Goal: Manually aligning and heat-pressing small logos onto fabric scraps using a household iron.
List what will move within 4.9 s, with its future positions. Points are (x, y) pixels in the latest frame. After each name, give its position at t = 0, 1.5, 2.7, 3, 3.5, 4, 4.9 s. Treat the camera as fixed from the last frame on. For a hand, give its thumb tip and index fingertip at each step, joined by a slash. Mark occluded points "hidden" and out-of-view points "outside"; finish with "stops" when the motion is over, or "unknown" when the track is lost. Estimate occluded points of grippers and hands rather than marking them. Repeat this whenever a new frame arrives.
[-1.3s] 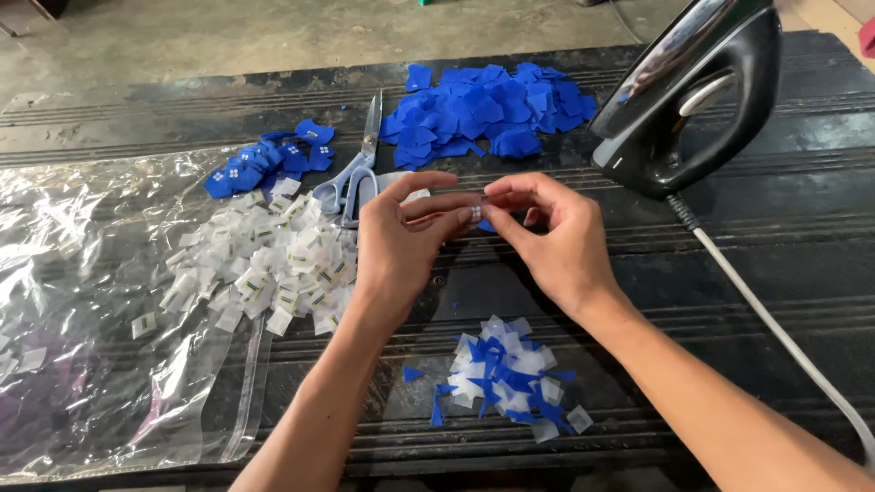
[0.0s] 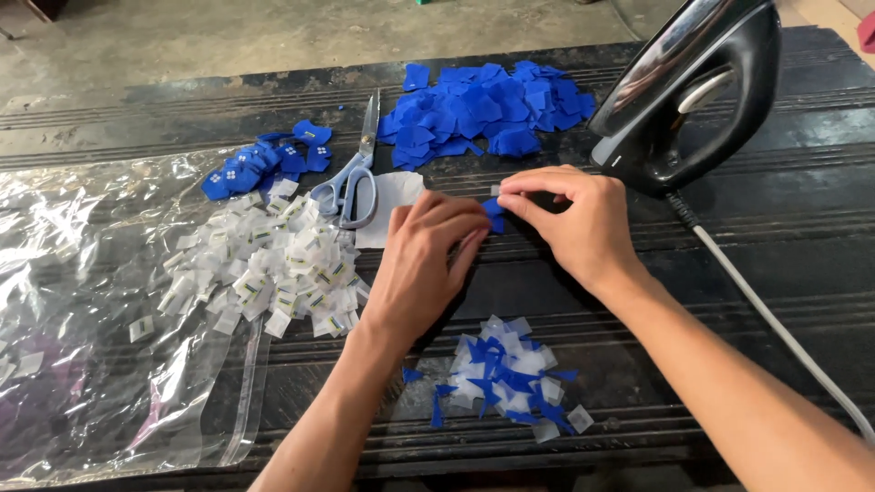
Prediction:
white pressing cloth: (390, 205) (390, 205) (390, 205) (400, 201) (424, 188) (471, 183) (486, 215)
small translucent logo transfer: (498, 191) (487, 208) (489, 209) (489, 209) (489, 209) hidden hidden
left hand: (485, 234)/(493, 228) (478, 240)/(487, 229) (477, 234)/(484, 223) (445, 228)/(422, 195) (454, 193)/(446, 174) (518, 198)/(513, 170) (495, 234)/(473, 209)
right hand: (505, 199)/(501, 190) (494, 213)/(487, 197) (501, 196)/(493, 187) (518, 183)/(507, 174) (499, 179)/(499, 203) (507, 175)/(514, 210) (498, 213)/(506, 201)

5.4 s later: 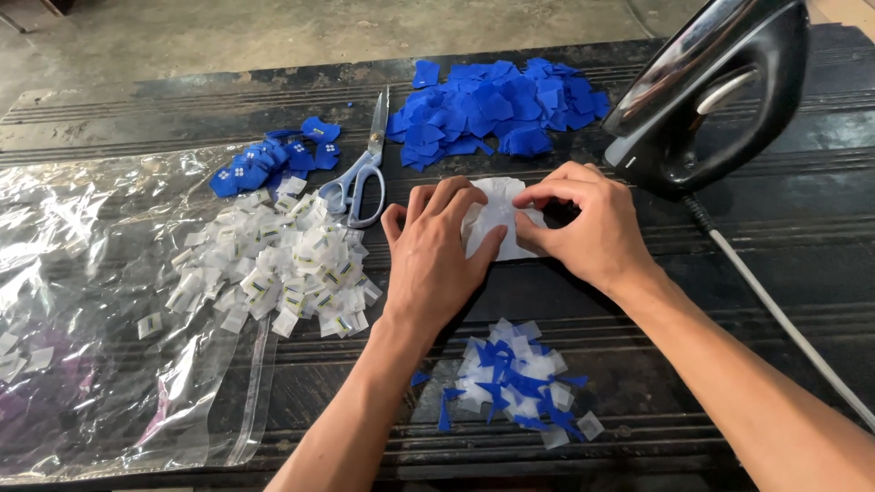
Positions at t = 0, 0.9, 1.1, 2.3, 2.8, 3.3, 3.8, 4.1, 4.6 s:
black and chrome iron: (708, 100) (708, 100) (708, 100) (651, 168) (633, 225) (635, 223) (635, 221) (627, 223) (638, 213)
right hand: (508, 219)/(518, 205) (725, 118)/(757, 161) (734, 107)/(775, 149) (640, 85)/(705, 99) (599, 178)/(652, 189) (596, 176)/(653, 189) (593, 179)/(653, 182) (590, 187)/(642, 178) (604, 168)/(659, 180)

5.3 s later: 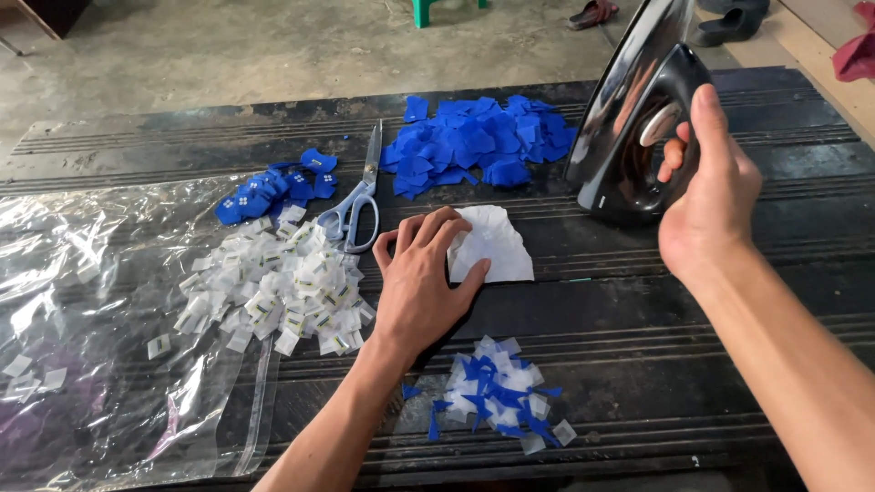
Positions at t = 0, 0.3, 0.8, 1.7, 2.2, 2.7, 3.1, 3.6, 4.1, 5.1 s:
white pressing cloth: (489, 245) (490, 244) (496, 240) (482, 230) (476, 220) (457, 213) (431, 224) (404, 217) stops
left hand: (487, 264)/(468, 231) (491, 265)/(470, 219) (506, 278)/(484, 225) (471, 254)/(472, 249) (462, 236)/(459, 239) (439, 228)/(439, 230) (439, 233)/(420, 224) (459, 238)/(445, 214) (483, 262)/(481, 242) (488, 251)/(487, 238)
right hand: (707, 91)/(693, 112) (721, 122)/(700, 144) (741, 172)/(743, 183) (547, 234)/(538, 233) (508, 261)/(498, 256) (507, 262)/(493, 262) (508, 260)/(495, 254) (506, 252)/(494, 244) (493, 252)/(493, 233) (500, 250)/(500, 230)

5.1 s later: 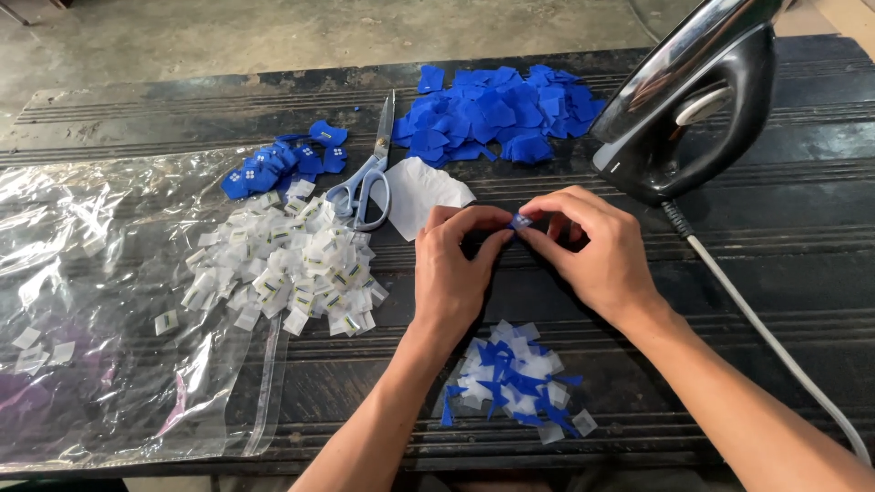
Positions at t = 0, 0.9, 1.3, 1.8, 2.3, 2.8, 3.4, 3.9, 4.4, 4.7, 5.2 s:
blue fabric scrap: (520, 223) (510, 228) (510, 223) (513, 228) (511, 225) (496, 217) (499, 219) (424, 177) (395, 170) (378, 166) (351, 159)
small translucent logo transfer: (521, 220) (511, 220) (513, 218) (516, 216) (523, 211) (525, 338) hidden hidden hidden hidden hidden
left hand: (508, 231)/(508, 217) (509, 232)/(494, 177) (506, 234)/(493, 179) (508, 235)/(492, 178) (501, 231)/(486, 182) (489, 221)/(485, 206) (490, 218)/(491, 203) (411, 176)/(414, 170) (346, 158)/(351, 148) (386, 178)/(351, 141) (493, 220)/(493, 198)
right hand: (521, 230)/(522, 209) (522, 228)/(519, 220) (517, 229)/(517, 219) (522, 222)/(522, 217) (528, 215)/(530, 212) (527, 340)/(527, 333) (520, 340)/(524, 320) (517, 230)/(524, 245) (517, 233)/(528, 251) (519, 234)/(528, 252) (528, 187)/(531, 181)

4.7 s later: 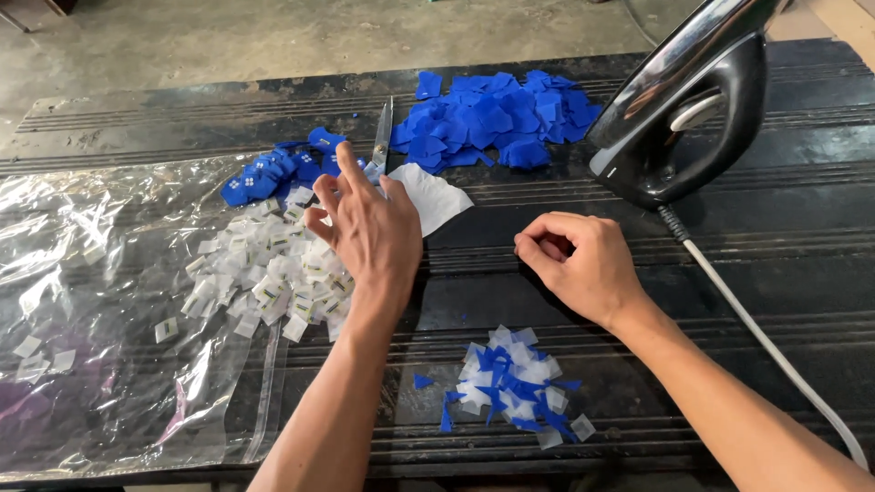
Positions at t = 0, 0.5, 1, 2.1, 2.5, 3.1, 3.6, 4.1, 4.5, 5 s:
blue fabric scrap: (377, 174) (350, 168) stops
blue fabric scrap: hidden hidden (522, 155) (501, 232) (504, 235) stops
small translucent logo transfer: hidden hidden hidden hidden hidden hidden hidden (361, 243) (362, 224) (509, 223)
left hand: (385, 186)/(350, 150) (491, 227)/(491, 205) (479, 227)/(484, 198) (480, 238)/(496, 220) (485, 240)/(498, 239) (458, 237)/(470, 223) (373, 253)/(347, 230) (364, 251)/(346, 227) (360, 222)/(338, 212) (503, 232)/(483, 198)
right hand: (517, 240)/(526, 259) (525, 193)/(529, 187) (522, 167)/(516, 157) (509, 252)/(508, 238) (507, 248)/(508, 220) (518, 226)/(515, 209) (520, 223)/(515, 207) (520, 221)/(515, 206) (520, 221)/(515, 207) (514, 228)/(513, 205)

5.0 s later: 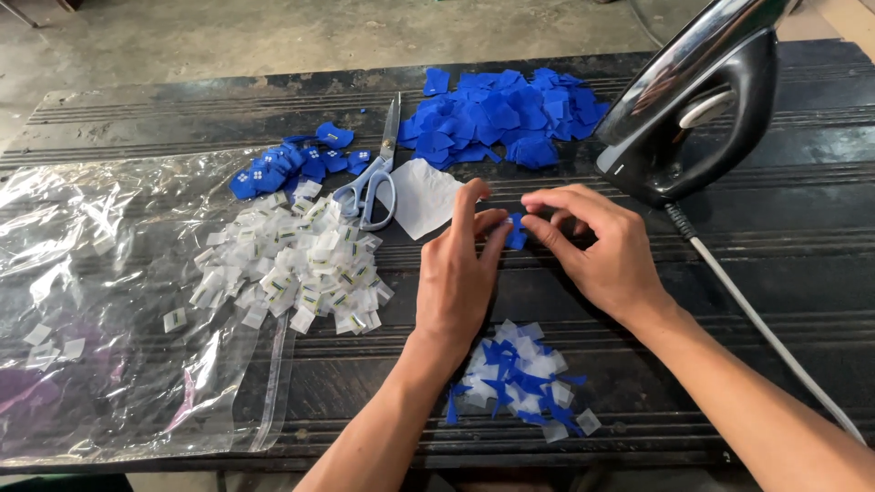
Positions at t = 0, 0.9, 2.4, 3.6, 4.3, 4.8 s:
left hand: (510, 226)/(491, 191) (520, 234)/(500, 184) (507, 233)/(486, 192) (507, 233)/(486, 191) (508, 233)/(487, 190) (491, 216)/(476, 187)
right hand: (522, 221)/(521, 198) (524, 221)/(521, 214) (527, 224)/(518, 209) (525, 225)/(519, 199) (523, 225)/(516, 200) (532, 203)/(525, 192)

